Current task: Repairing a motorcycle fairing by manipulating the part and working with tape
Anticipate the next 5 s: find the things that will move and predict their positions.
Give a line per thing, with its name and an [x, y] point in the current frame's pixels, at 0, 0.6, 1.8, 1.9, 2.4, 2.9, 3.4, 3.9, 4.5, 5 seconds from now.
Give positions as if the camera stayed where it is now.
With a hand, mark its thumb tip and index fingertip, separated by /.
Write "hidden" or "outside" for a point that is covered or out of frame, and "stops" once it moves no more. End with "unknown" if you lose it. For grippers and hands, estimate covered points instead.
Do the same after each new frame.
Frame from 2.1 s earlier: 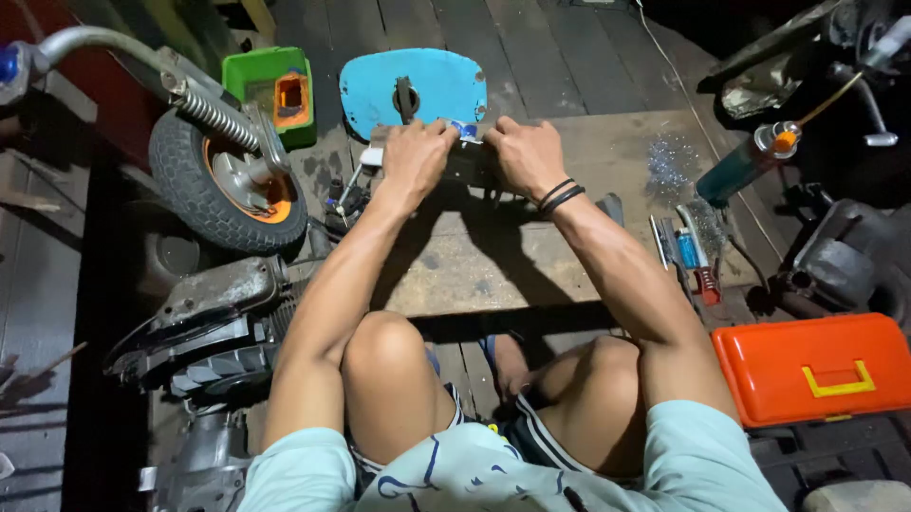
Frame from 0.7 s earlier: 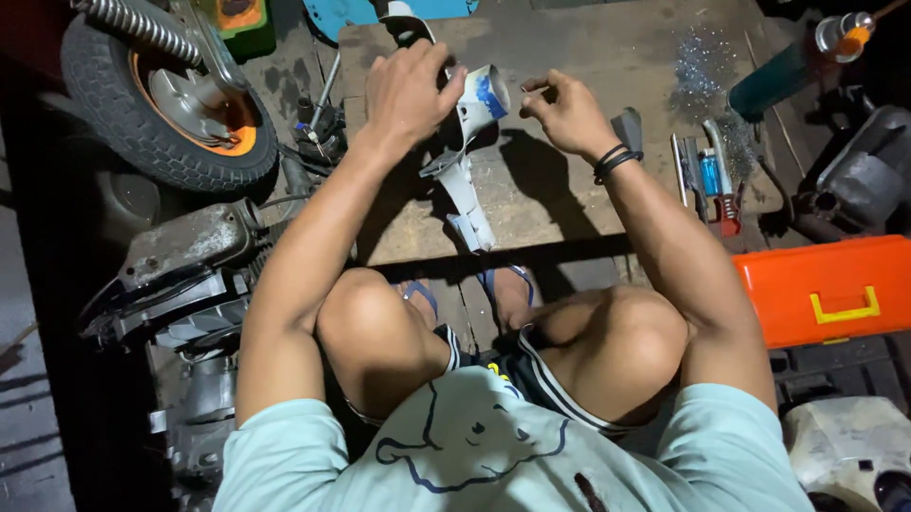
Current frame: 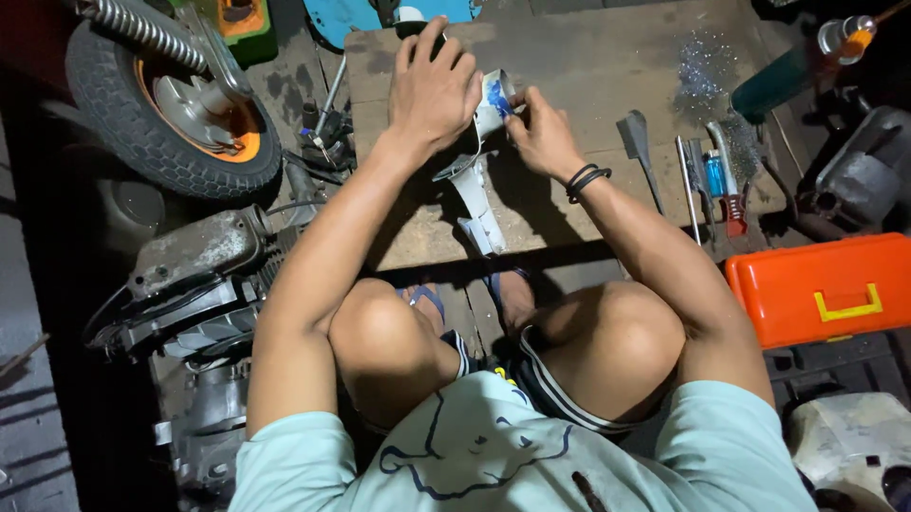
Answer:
left hand: [481, 76]/[466, 68] [484, 75]/[470, 65] [475, 72]/[460, 69] [474, 72]/[458, 71] [472, 73]/[456, 72] [474, 74]/[456, 76] [480, 73]/[459, 81] [476, 75]/[457, 79] stops

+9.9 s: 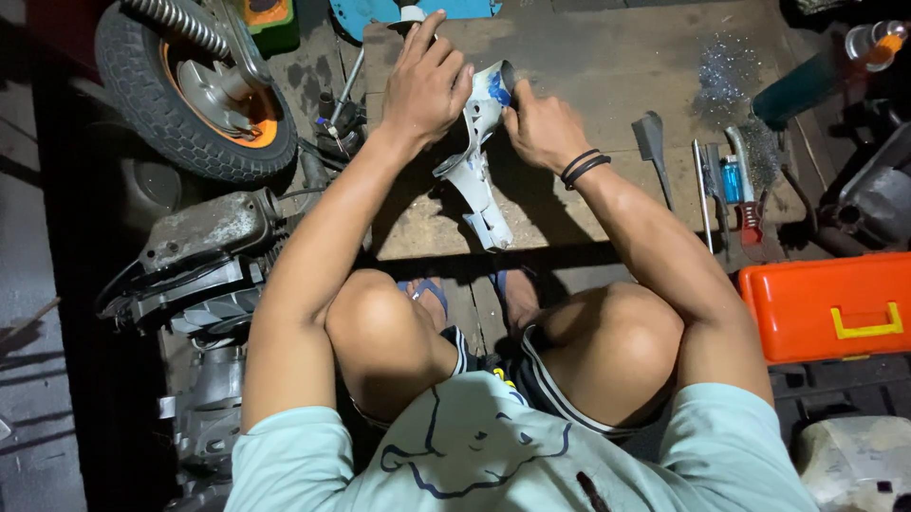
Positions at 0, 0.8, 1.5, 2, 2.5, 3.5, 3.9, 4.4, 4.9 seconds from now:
right hand: [506, 107]/[520, 105] [509, 108]/[519, 102] [509, 107]/[521, 103] [508, 105]/[522, 106] [510, 111]/[523, 109] [508, 107]/[521, 106] [512, 101]/[522, 109] [512, 117]/[523, 103] [528, 122]/[529, 109]

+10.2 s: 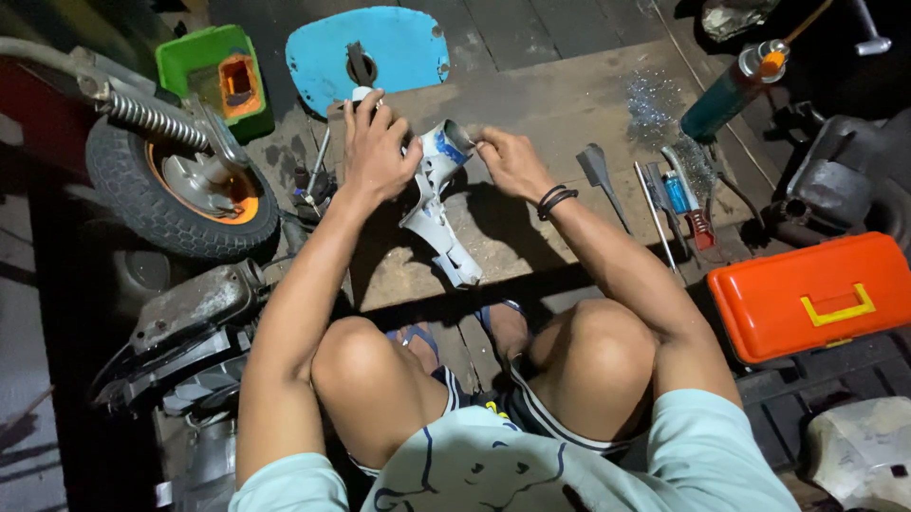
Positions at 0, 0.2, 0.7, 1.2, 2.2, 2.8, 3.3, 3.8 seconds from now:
right hand: [480, 144]/[470, 144] [467, 152]/[466, 154] [468, 158]/[464, 144] [471, 163]/[474, 160] [474, 167]/[475, 163] stops

